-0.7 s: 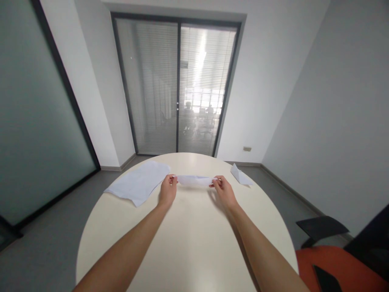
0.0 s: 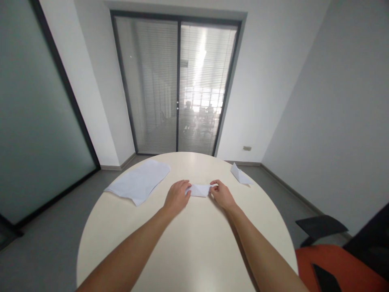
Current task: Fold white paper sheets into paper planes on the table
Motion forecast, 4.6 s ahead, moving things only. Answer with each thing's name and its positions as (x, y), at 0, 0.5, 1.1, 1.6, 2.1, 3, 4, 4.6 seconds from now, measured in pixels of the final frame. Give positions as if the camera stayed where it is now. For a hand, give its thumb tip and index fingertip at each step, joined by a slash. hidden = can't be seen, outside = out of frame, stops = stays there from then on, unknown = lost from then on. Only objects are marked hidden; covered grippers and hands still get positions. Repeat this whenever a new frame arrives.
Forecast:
folded white paper plane: (198, 191) (198, 193) (195, 195) (196, 196) (196, 196) (199, 185) (226, 171) (226, 170)
left hand: (189, 191)/(192, 186) (190, 194)/(193, 190) (192, 197)/(194, 193) (192, 197)/(195, 194) (193, 198)/(194, 193) (188, 193)/(193, 187) (188, 195)/(190, 190) (188, 195)/(190, 190)
right hand: (211, 189)/(210, 185) (210, 188)/(207, 186) (200, 198)/(194, 194) (201, 198)/(198, 195) (202, 200)/(199, 195) (212, 190)/(207, 189) (231, 182)/(227, 175) (234, 182)/(230, 177)

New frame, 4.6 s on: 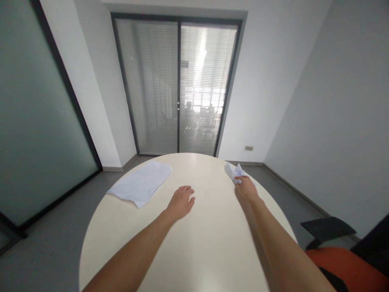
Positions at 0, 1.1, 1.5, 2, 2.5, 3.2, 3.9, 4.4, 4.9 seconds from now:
white paper sheet: (142, 182) (142, 182) (143, 182) (154, 175) (192, 188) (196, 195) (208, 206) stops
left hand: (193, 198)/(194, 193) (166, 185)/(165, 176) (159, 184)/(159, 186) (169, 177)/(169, 175) (199, 200)/(199, 201) (195, 205)/(195, 190) (200, 206)/(200, 196) (202, 206)/(196, 191) (199, 203)/(196, 190)
right hand: (239, 184)/(235, 178) (218, 190)/(216, 189) (219, 192)/(217, 191) (219, 192)/(217, 191) (221, 184)/(224, 176) (225, 191)/(223, 181) (204, 197)/(201, 190) (210, 194)/(219, 185) (201, 198)/(201, 188)

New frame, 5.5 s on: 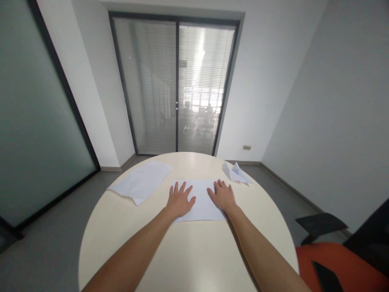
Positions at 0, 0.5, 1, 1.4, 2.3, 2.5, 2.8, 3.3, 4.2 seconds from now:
white paper sheet: (202, 200) (199, 197) (199, 197) (199, 197) (195, 193) (195, 193) (199, 183) (200, 179) (188, 192)
left hand: (195, 197)/(191, 186) (192, 194)/(188, 184) (192, 196)/(188, 185) (194, 197)/(190, 185) (192, 196)/(190, 187) (193, 197)/(191, 187) (192, 191)/(191, 185) (171, 169)/(173, 166) (173, 185)/(174, 178)
right hand: (208, 189)/(214, 182) (199, 193)/(204, 184) (207, 191)/(211, 184) (202, 193)/(208, 183) (212, 188)/(218, 181) (217, 189)/(221, 181) (226, 180)/(225, 178) (222, 178)/(218, 174) (206, 192)/(203, 190)

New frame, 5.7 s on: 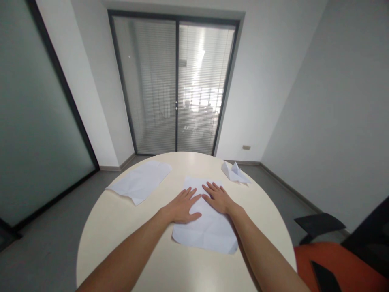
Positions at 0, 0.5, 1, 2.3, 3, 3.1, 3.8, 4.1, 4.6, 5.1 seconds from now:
white paper sheet: (204, 213) (204, 213) (203, 209) (205, 204) (210, 213) (210, 213) (199, 196) (197, 192) (198, 189) (197, 188)
left hand: (199, 216)/(201, 195) (200, 216)/(201, 195) (198, 213)/(198, 194) (199, 217)/(203, 198) (206, 233)/(210, 207) (206, 232)/(211, 206) (199, 210)/(197, 192) (196, 205)/(193, 191) (196, 209)/(197, 194) (196, 210)/(196, 195)
right hand: (203, 195)/(203, 185) (205, 194)/(205, 185) (208, 192)/(210, 184) (207, 193)/(206, 185) (209, 191)/(210, 183) (210, 190)/(211, 183) (207, 194)/(203, 188) (205, 196)/(202, 189) (207, 195)/(204, 190) (207, 197)/(204, 193)

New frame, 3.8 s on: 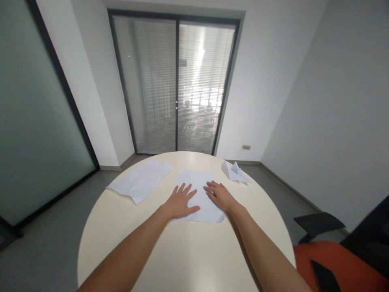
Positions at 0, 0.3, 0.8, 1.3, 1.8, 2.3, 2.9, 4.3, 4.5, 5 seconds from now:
white paper sheet: (199, 195) (197, 191) (198, 188) (197, 188) (195, 184) (196, 180) (199, 181) stops
left hand: (199, 209)/(197, 191) (196, 203)/(193, 190) (196, 208)/(197, 193) (195, 208)/(196, 195) (194, 198)/(194, 194) (188, 195)/(190, 194) (181, 186)/(180, 186) (180, 183)/(180, 178) (178, 183)/(179, 177) (180, 186)/(181, 179)
right hand: (207, 193)/(203, 187) (205, 195)/(202, 188) (207, 194)/(204, 189) (207, 196)/(204, 192) (205, 208)/(202, 197) (210, 192)/(209, 193) (216, 183)/(218, 188) (219, 180)/(220, 183) (218, 181)/(218, 181) (217, 183)/(219, 189)

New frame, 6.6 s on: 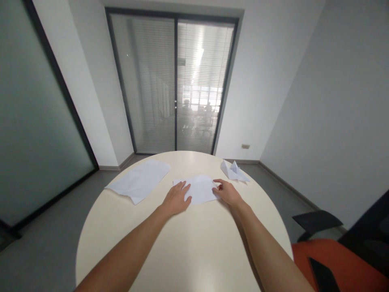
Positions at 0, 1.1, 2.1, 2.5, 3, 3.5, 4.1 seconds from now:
white paper sheet: (198, 190) (199, 198) stops
left hand: (190, 197)/(190, 186) (196, 206)/(195, 189) (192, 202)/(191, 193) (192, 200)/(190, 188) unknown
right hand: (215, 188)/(213, 182) (201, 191)/(205, 182) (210, 191)/(211, 186) (210, 192)/(211, 189) (211, 192)/(209, 188) (209, 190)/(207, 187) (207, 188)/(206, 183)

